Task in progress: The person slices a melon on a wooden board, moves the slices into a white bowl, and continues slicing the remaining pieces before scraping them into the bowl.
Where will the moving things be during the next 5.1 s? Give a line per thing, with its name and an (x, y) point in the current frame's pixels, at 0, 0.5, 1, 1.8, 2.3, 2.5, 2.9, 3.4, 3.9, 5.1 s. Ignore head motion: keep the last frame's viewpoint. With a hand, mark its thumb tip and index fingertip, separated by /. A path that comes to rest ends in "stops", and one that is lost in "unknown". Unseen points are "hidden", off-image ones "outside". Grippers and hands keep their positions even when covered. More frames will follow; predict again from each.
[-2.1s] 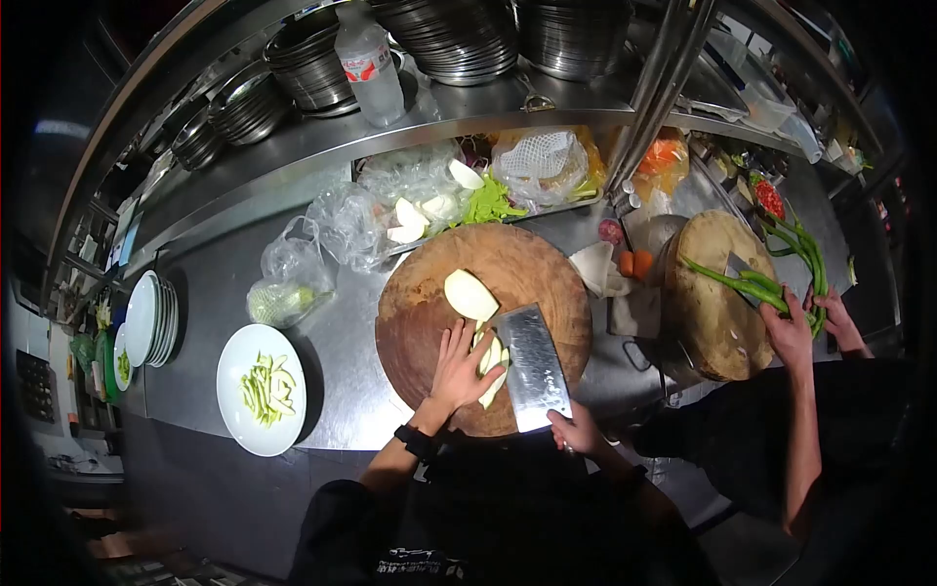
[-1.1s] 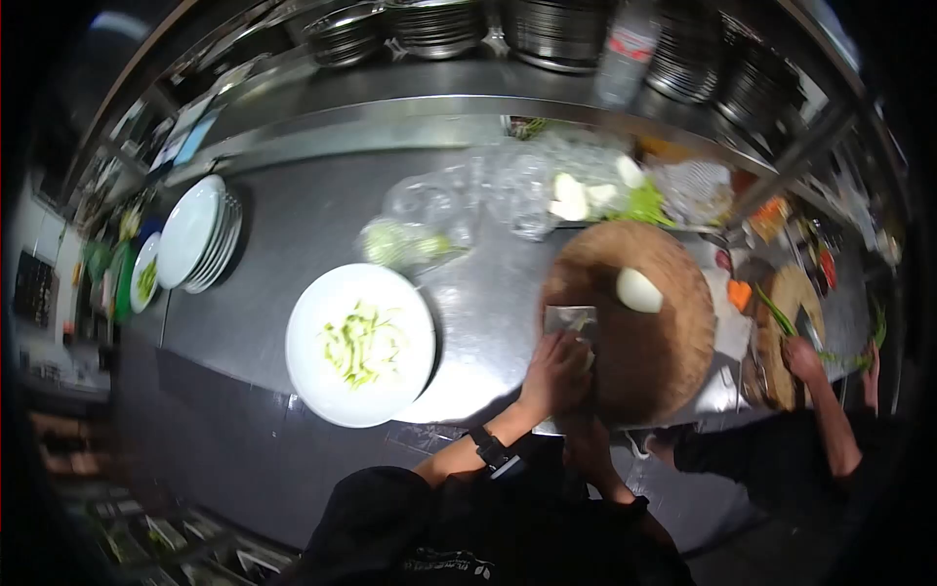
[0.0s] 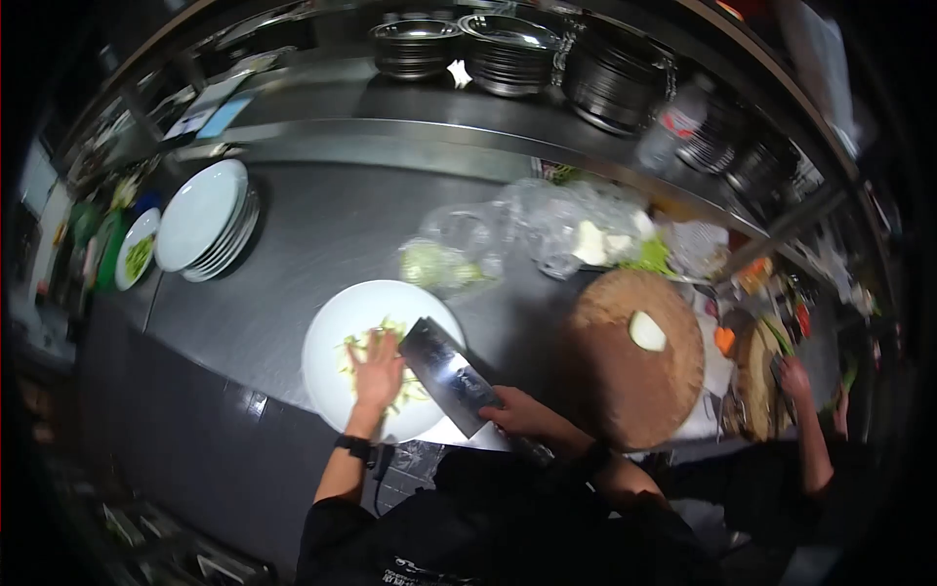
steel cleaver: (447, 375) (698, 377) (704, 384) (679, 386) (679, 382) (670, 385) (665, 374) (667, 373) (644, 364) (643, 374)
bunch of pale melon slices: (387, 363) (439, 368) hidden hidden hidden hidden hidden hidden hidden hidden
pale green melon piece: (647, 331) (647, 331) (647, 370) (650, 377) (648, 377) (647, 378) (640, 378) (642, 377) (640, 376) (633, 375)
left hand: (400, 360)/(392, 335) (621, 347)/(625, 325) (634, 375)/(643, 366) (644, 372)/(651, 366) (642, 369)/(647, 365) (640, 370)/(642, 367) (635, 367)/(634, 367) (634, 366)/(635, 366) (633, 364)/(636, 363) (622, 366)/(627, 365)
right hand: (476, 412)/(480, 411) (693, 425)/(693, 423) (712, 423)/(713, 424) (682, 444)/(685, 434) (689, 437)/(692, 430) (683, 427)/(687, 422) (679, 427)/(684, 423) (683, 417)/(687, 413) (659, 425)/(662, 422) (656, 422)/(660, 416)

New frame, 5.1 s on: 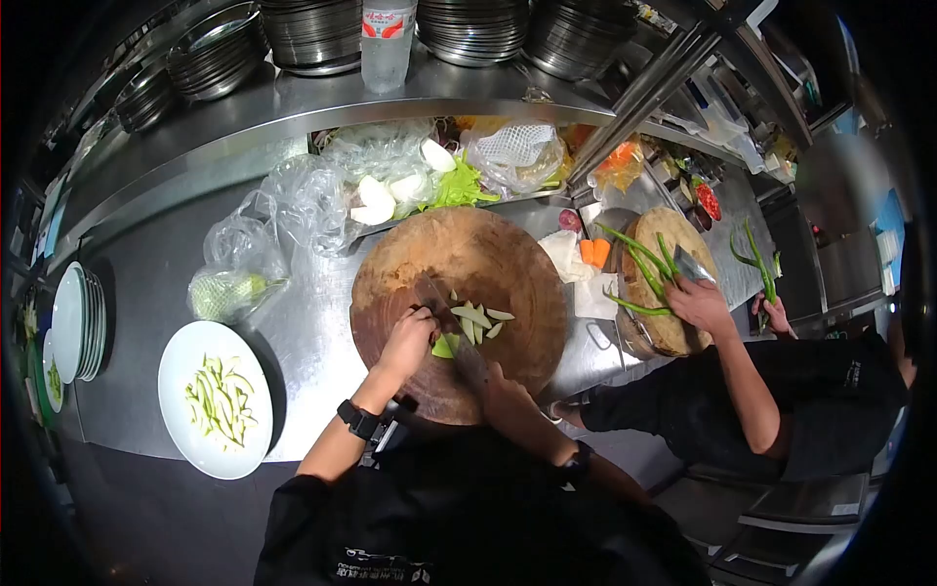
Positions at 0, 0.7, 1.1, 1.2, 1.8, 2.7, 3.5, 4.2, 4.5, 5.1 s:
steel cleaver: (457, 340) (443, 323) (440, 323) (438, 320) (444, 331) (438, 329) (429, 322) (465, 316) (482, 312) (469, 322)
pale green melon piece: (444, 344) (434, 344) (431, 347) (430, 347) (427, 350) (424, 343) (462, 333) (462, 333) (451, 344) (461, 350)
left hand: (427, 337)/(433, 335) (423, 335)/(427, 336) (423, 339)/(424, 337) (423, 337)/(424, 334) (411, 346)/(417, 338) (413, 343)/(425, 336) (415, 347)/(424, 340) (444, 350)/(447, 342) (417, 315)/(429, 304) (446, 313)/(474, 309)
right hand: (492, 395)/(498, 385) (475, 382)/(483, 377) (472, 381)/(482, 374) (468, 377)/(478, 369) (476, 383)/(486, 376) (472, 380)/(484, 372) (454, 382)/(465, 373) (490, 372)/(501, 365) (504, 367)/(506, 364) (497, 373)/(494, 365)

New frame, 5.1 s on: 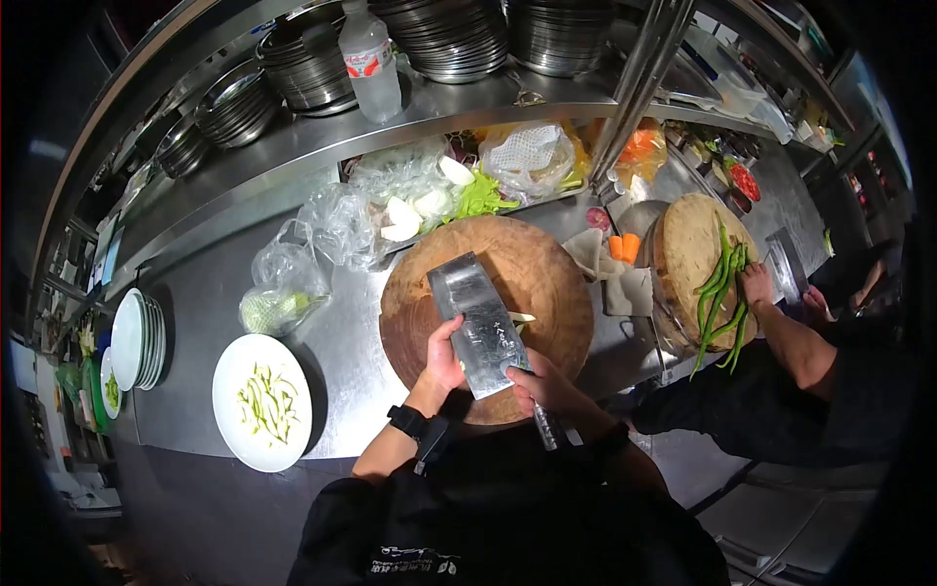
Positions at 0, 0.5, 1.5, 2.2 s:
steel cleaver: (477, 322) (502, 325) (484, 336) (262, 407)
pale green melon piece: (468, 349) (483, 348) (474, 314) (237, 397)
left hand: (456, 315)/(486, 310) (490, 329)/(490, 310) (492, 329)/(481, 309) (260, 399)/(249, 383)
right hand: (506, 371)/(505, 364) (531, 367)/(529, 364) (502, 380)/(507, 375) (282, 436)/(288, 429)

